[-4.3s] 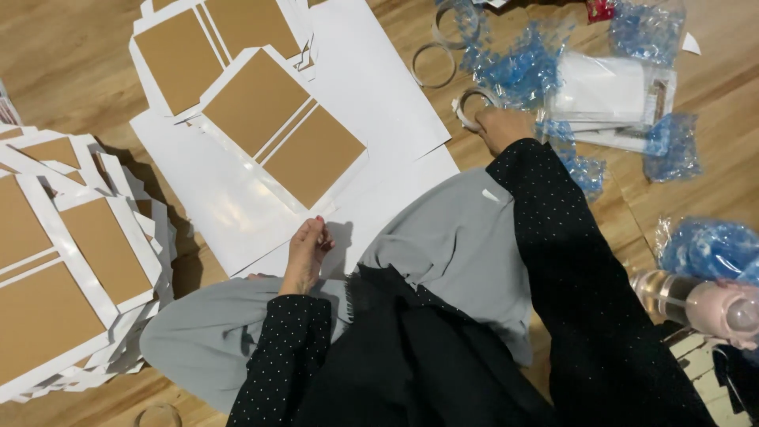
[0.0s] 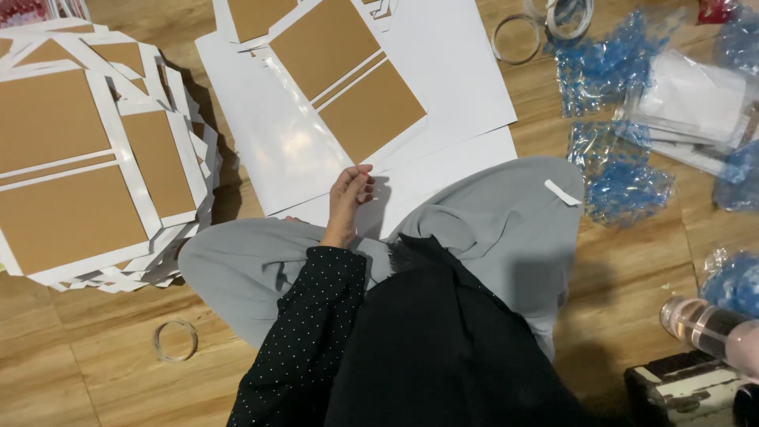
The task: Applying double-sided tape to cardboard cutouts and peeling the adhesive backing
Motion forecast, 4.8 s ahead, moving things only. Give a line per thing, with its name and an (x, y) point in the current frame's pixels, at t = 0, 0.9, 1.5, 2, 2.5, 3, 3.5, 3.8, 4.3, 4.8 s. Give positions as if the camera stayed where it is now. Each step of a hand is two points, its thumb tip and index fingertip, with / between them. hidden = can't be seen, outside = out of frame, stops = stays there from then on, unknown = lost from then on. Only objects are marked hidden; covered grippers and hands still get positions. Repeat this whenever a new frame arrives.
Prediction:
full white tape roll: hidden (374, 187) (390, 208) (366, 202) (461, 141) (667, 136) (523, 105) (416, 181) (389, 197) (388, 194)
blue-printed clear plastic wrapper: hidden (378, 186) (397, 210) (378, 209) (434, 169) (464, 70) (541, 70) stops
left hand: (365, 173)/(369, 169) (375, 180)/(359, 180) (394, 193)/(379, 190) (327, 175)/(344, 193) (414, 120)/(416, 141) (470, 30)/(485, 44) (523, 62)/(530, 90) (387, 157)/(394, 192) (362, 179)/(361, 210) (370, 184)/(369, 209)
right hand: outside (379, 187)/(389, 183) (405, 171)/(399, 176) (394, 181)/(381, 176) (482, 130)/(476, 134) (670, 158)/(644, 152) (541, 101)/(522, 107) (434, 144)/(423, 178) (404, 176)/(400, 198) (398, 181)/(397, 202)

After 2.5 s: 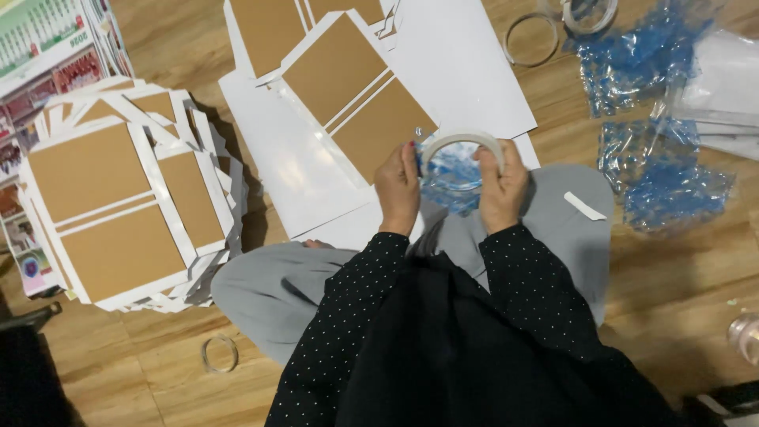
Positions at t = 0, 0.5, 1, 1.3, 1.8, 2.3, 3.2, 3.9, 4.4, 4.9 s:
full white tape roll: (461, 161) (710, 136) (526, 120) (417, 203) (392, 221) (391, 217) (385, 220) (397, 214) (408, 222) (412, 224)
blue-printed clear plastic wrapper: (449, 181) (476, 77) (559, 69) stops
left hand: (410, 145)/(416, 163) (465, 46)/(483, 57) (517, 79)/(531, 104) (387, 182)/(399, 215) (364, 204)/(365, 234) (373, 208)/(374, 232) (360, 205)/(358, 225) (389, 205)/(392, 197) (398, 222)/(399, 214) (405, 227)/(404, 217)
right hand: (483, 149)/(477, 153) (713, 161)/(682, 156) (548, 113)/(529, 120) (433, 167)/(425, 200) (406, 198)/(404, 221) (401, 204)/(401, 225) (404, 210)/(399, 225) (403, 208)/(414, 225) (411, 208)/(407, 225) (415, 207)/(416, 227)

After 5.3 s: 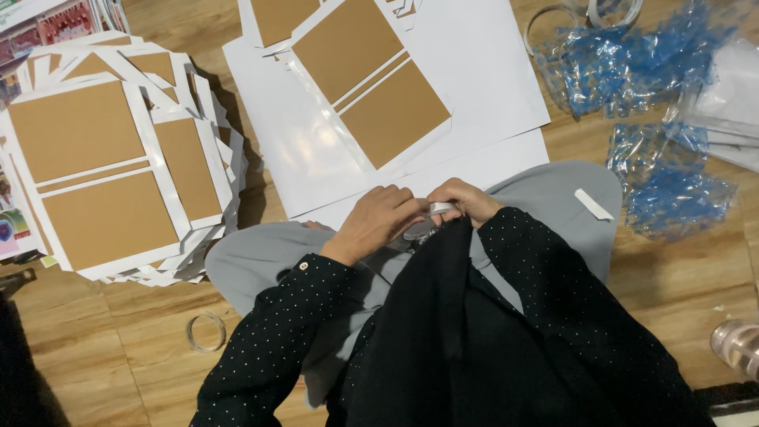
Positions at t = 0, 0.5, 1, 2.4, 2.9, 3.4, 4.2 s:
full white tape roll: (432, 215) (415, 179) (428, 170) (517, 150) (450, 161) (443, 163) (442, 165)
left hand: (426, 218)/(421, 210) (410, 191)/(407, 190) (420, 184)/(414, 185) (465, 311)/(470, 312) (386, 236)/(384, 229) (373, 201)/(390, 168) (379, 191)/(397, 160)
right hand: (434, 202)/(430, 222) (425, 189)/(416, 198) (431, 184)/(421, 188) (477, 147)/(481, 148) (415, 149)/(419, 151) (405, 147)/(411, 146) (409, 148)/(412, 150)

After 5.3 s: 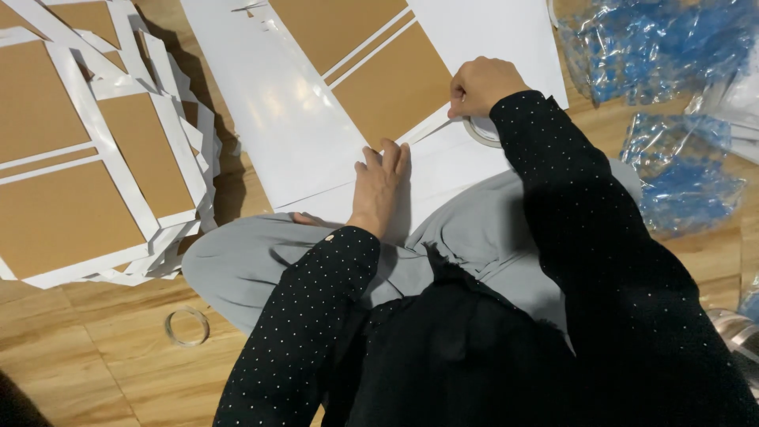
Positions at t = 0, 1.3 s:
right hand: (458, 113)/(465, 109) (472, 99)/(469, 97)

